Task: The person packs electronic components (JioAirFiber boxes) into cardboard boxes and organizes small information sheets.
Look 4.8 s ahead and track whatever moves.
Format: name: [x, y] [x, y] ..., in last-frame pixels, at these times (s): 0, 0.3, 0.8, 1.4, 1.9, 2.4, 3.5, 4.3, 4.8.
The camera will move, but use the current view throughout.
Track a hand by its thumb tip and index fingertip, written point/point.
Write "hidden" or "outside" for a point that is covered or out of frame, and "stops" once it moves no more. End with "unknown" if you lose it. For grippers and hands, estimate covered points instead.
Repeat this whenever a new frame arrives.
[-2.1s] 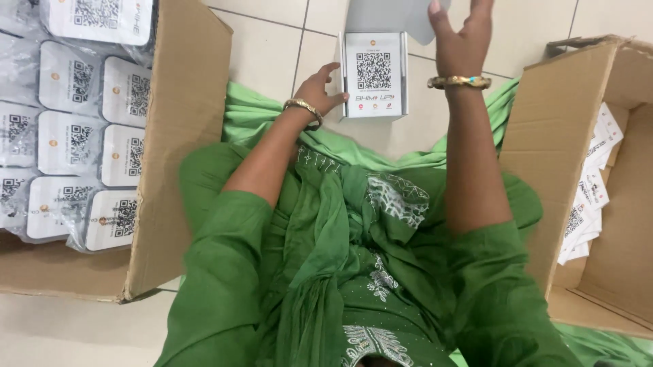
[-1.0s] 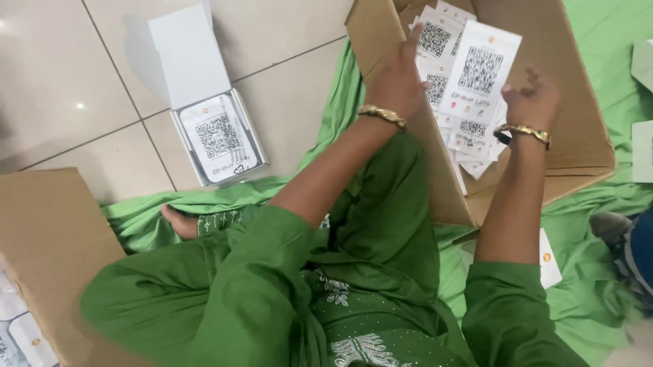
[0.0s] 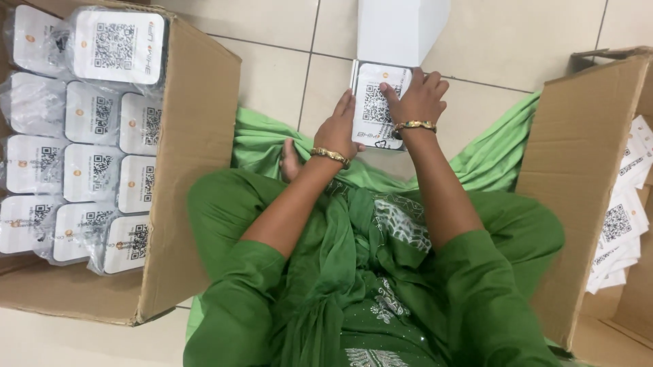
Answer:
white Jio product box: [382, 107] [383, 106] [384, 107] [349, 111] stops
plastic-wrapped QR device: [381, 105] [382, 107] [386, 106] [171, 106] [89, 96] [96, 97] [68, 131] stops
left hand: [360, 151]/[351, 96] [363, 152]/[353, 95] [372, 155]/[352, 92] [118, 93]/[119, 66] [68, 103]/[86, 108] [129, 127]/[51, 127] outside outside unknown
right hand: [382, 90]/[414, 75] [389, 76]/[417, 75] [400, 80]/[408, 78] [135, 27]/[147, 16] [143, 80]/[140, 60] [165, 122]/[161, 98] [364, 147]/[367, 136] [392, 132]/[395, 120] [388, 135]/[390, 124]

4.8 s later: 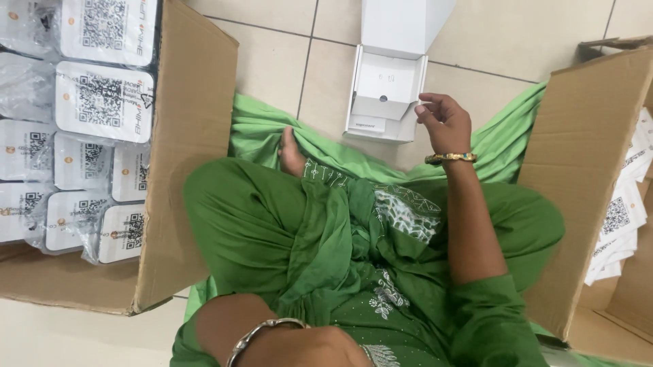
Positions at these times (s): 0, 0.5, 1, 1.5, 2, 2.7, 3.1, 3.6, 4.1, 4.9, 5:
white Jio product box: [386, 95] [386, 95] [386, 95] [401, 83] [403, 85] [391, 90] [393, 88] [397, 77] outside outside outside
right hand: [419, 110]/[421, 99] [411, 104]/[414, 93] outside/[453, 13] [473, 50]/outside [437, 97]/[444, 48] [397, 130]/[408, 118] [398, 139]/[401, 124] [397, 131]/[424, 76] [602, 281]/outside outside outside

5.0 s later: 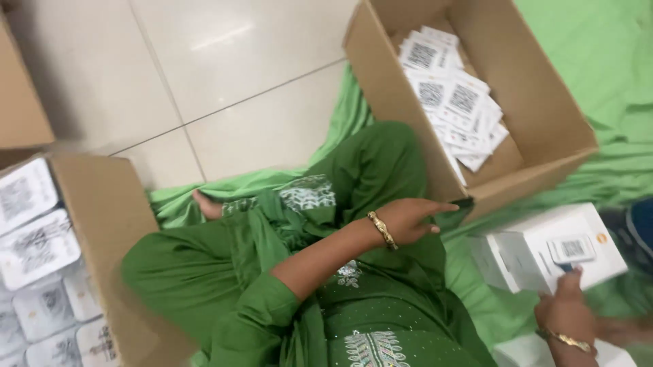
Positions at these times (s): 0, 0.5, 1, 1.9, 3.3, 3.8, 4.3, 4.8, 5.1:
white Jio product box: [551, 250] [550, 224] [550, 224] [550, 224] [550, 224] hidden hidden hidden hidden
left hand: [434, 231]/[455, 206] [298, 170]/[296, 149] [244, 174]/[235, 160] [274, 167]/[270, 155] [396, 171]/[402, 148] [114, 240]/[88, 231] [81, 249]/[18, 268] [64, 216]/[16, 233] [80, 202]/[19, 216]
right hand: [543, 293]/[578, 270] [475, 185]/[494, 167] [432, 131]/[441, 129] [440, 146]/[437, 125] [417, 131]/[421, 110] [378, 88]/[386, 74] [277, 161]/[272, 138] [258, 173]/[253, 155] [256, 170]/[250, 152]

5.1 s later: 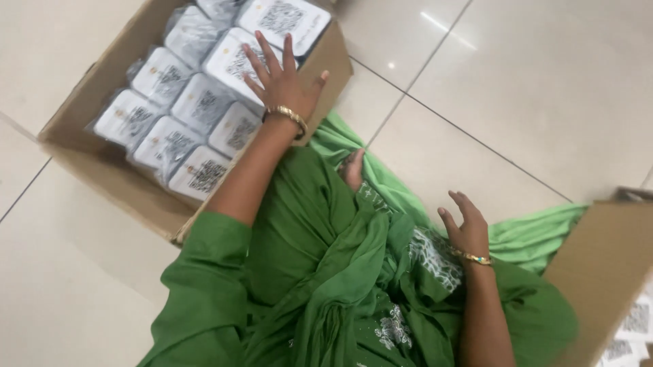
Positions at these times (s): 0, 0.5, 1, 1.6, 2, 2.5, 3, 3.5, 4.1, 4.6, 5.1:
white Jio product box: hidden [446, 66] [439, 105] [434, 149] [453, 143] [452, 155] [465, 150] [458, 176] [477, 187] [477, 187] [466, 184]
QR code sheet: hidden hidden hidden hidden hidden hidden [458, 150] [453, 181] outside outside outside
plastic-wrapped QR device: hidden hidden hidden hidden hidden hidden hidden hidden [478, 188] [478, 188] [464, 183]
left hand: [332, 78]/[292, 35] [413, 110]/[393, 84] [415, 116]/[400, 86] [419, 137]/[414, 116] [431, 152]/[417, 126] [424, 147]/[404, 159] [427, 150]/[432, 120] [430, 194]/[439, 141] [621, 347]/[652, 316] [555, 239]/[571, 215] [427, 213]/[444, 157]
right hand: [439, 209]/[451, 192] [439, 126]/[466, 104] [412, 144]/[439, 123] [443, 174]/[446, 174] [461, 174]/[466, 174] [456, 208]/[467, 208] [547, 138]/[617, 119] [459, 186]/[485, 182] outside outside [469, 166]/[490, 163]

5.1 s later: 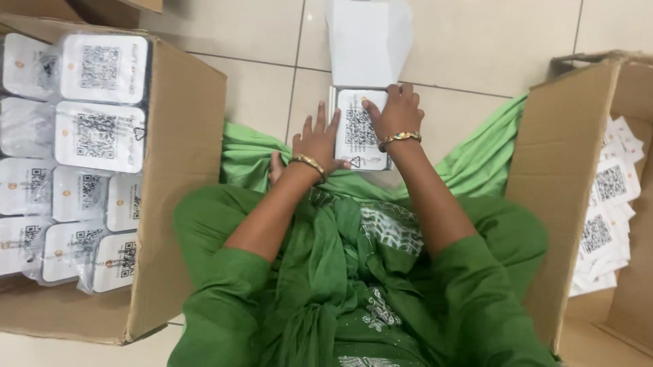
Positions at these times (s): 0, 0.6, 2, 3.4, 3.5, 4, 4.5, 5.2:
white Jio product box: [361, 128] [374, 129] [330, 130] [330, 130] [330, 130] [330, 130] [343, 134] [355, 127]
plastic-wrapped QR device: [361, 128] [375, 128] [71, 176] [67, 199] stops
left hand: [348, 171]/[337, 108] [357, 167]/[350, 95] [113, 183]/[47, 173] [123, 155]/[53, 146] [167, 124]/[115, 102] [301, 67]/[304, 63] [324, 117]/[322, 65] [326, 148]/[336, 79]
right hand: [364, 106]/[386, 93] [385, 105]/[410, 97] [143, 187]/[107, 146] [384, 127]/[392, 106] [413, 103]/[418, 96] [436, 64]/[386, 75] [408, 124]/[401, 83] [384, 157]/[396, 98]

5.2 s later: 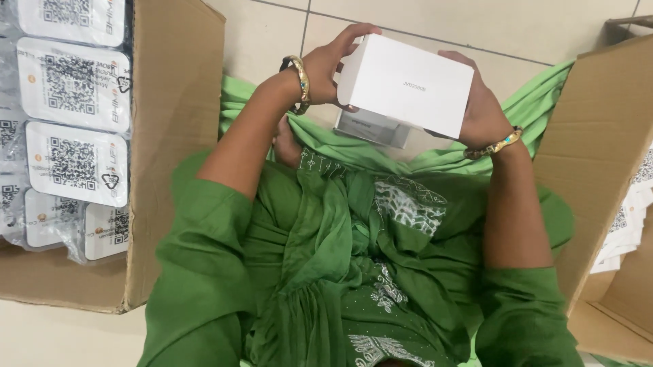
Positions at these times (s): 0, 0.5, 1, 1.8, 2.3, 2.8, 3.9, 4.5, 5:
white Jio product box: [400, 90] [386, 89] [382, 70] [387, 54] [394, 51] [393, 56] [431, 135] [483, 149] outside
left hand: [357, 113]/[377, 30] [322, 87]/[376, 41] [334, 80]/[335, 46] [341, 113]/[336, 46] [343, 91]/[381, 47] [344, 91]/[381, 52] [398, 86]/[375, 94] [422, 155]/[422, 105] outside
right hand: [424, 126]/[445, 56] [423, 122]/[428, 58] [418, 93]/[435, 59] [392, 126]/[420, 71] [388, 118]/[408, 55] [388, 117]/[407, 59] [462, 134]/[453, 143] [497, 178]/[497, 155] outside

